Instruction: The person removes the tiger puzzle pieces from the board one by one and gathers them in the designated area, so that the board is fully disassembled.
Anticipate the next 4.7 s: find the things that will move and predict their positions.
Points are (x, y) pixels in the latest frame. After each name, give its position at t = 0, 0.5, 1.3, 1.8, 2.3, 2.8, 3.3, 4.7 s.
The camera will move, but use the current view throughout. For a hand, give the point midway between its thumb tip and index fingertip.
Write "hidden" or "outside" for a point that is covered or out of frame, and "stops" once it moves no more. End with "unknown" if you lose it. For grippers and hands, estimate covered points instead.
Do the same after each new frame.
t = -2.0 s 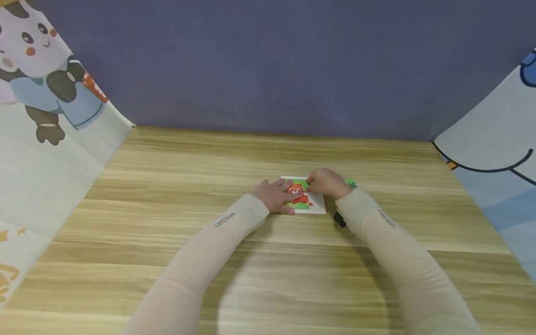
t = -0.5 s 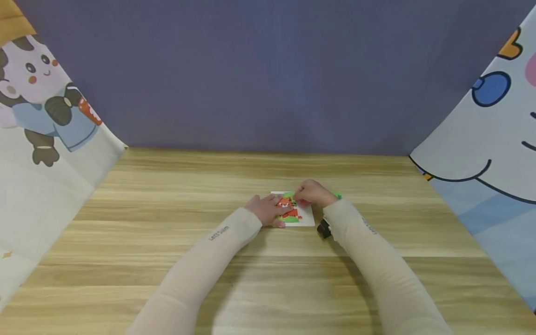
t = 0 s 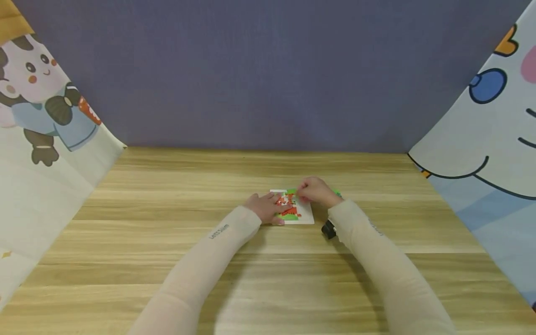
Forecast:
green puzzle piece with orange patch: (292, 193) (308, 192) (332, 191) (342, 189) (351, 187) (355, 188) (356, 190) (353, 197)
right hand: (300, 195) (317, 191) (341, 190) (353, 187) (362, 184) (366, 186) (366, 189) (365, 192)

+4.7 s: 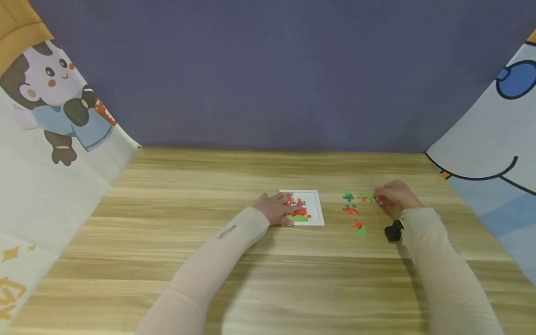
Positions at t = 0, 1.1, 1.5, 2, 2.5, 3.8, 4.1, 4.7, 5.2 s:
orange tiger face puzzle piece: (300, 206) (300, 206) (300, 206) (300, 206) (300, 206) (314, 205) (328, 205) (355, 201) (371, 199)
right hand: (378, 193) (319, 195) (308, 200) (304, 208) (302, 208) (316, 199) (329, 196) (357, 191) (374, 190)

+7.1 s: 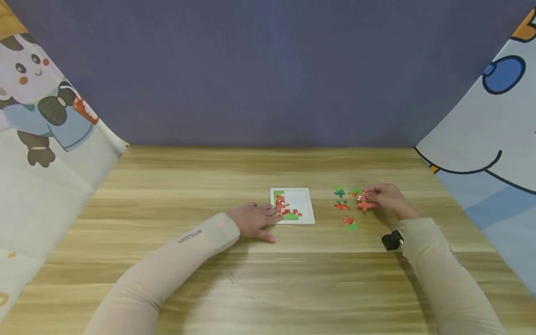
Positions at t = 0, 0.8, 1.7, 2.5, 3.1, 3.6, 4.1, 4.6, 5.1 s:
right hand: (369, 194) (366, 198) (366, 200) (362, 194) (339, 196) (330, 201) (317, 206) (308, 210) (304, 211)

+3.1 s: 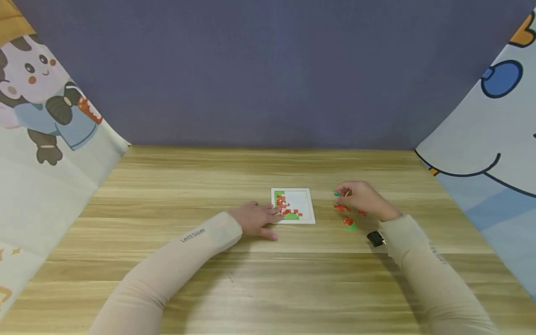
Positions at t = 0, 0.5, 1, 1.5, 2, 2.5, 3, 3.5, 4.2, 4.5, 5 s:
right hand: (339, 197) (329, 201) (317, 207) (307, 210) (304, 211) (302, 213) (304, 217) (303, 218) (301, 216) stops

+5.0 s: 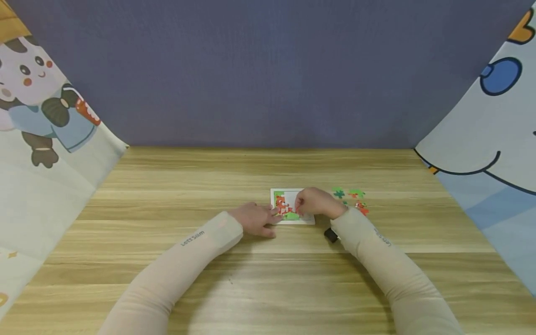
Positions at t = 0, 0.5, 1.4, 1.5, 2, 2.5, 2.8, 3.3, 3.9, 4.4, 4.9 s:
orange puzzle piece with green edge: (292, 214) (291, 215) (294, 214) (295, 213) (308, 210) (320, 210) (329, 211) (338, 214) (349, 215) (358, 217) (369, 222)
right hand: (301, 213) (298, 212) (298, 211) (299, 208) (312, 205) (325, 205) (332, 207) (342, 210) (352, 210) (362, 212) (374, 218)

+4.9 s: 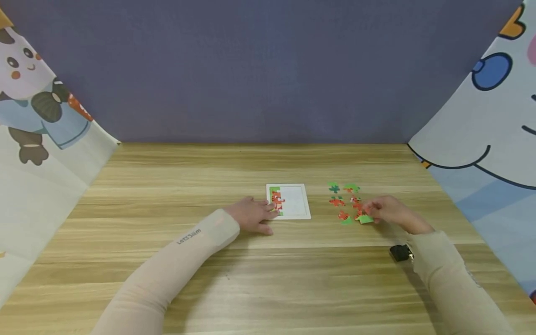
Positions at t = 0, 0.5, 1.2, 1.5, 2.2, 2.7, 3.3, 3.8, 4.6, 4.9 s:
right hand: (369, 212) (374, 214) (371, 216) (369, 216) (350, 204) (325, 195) (297, 189) (284, 194) stops

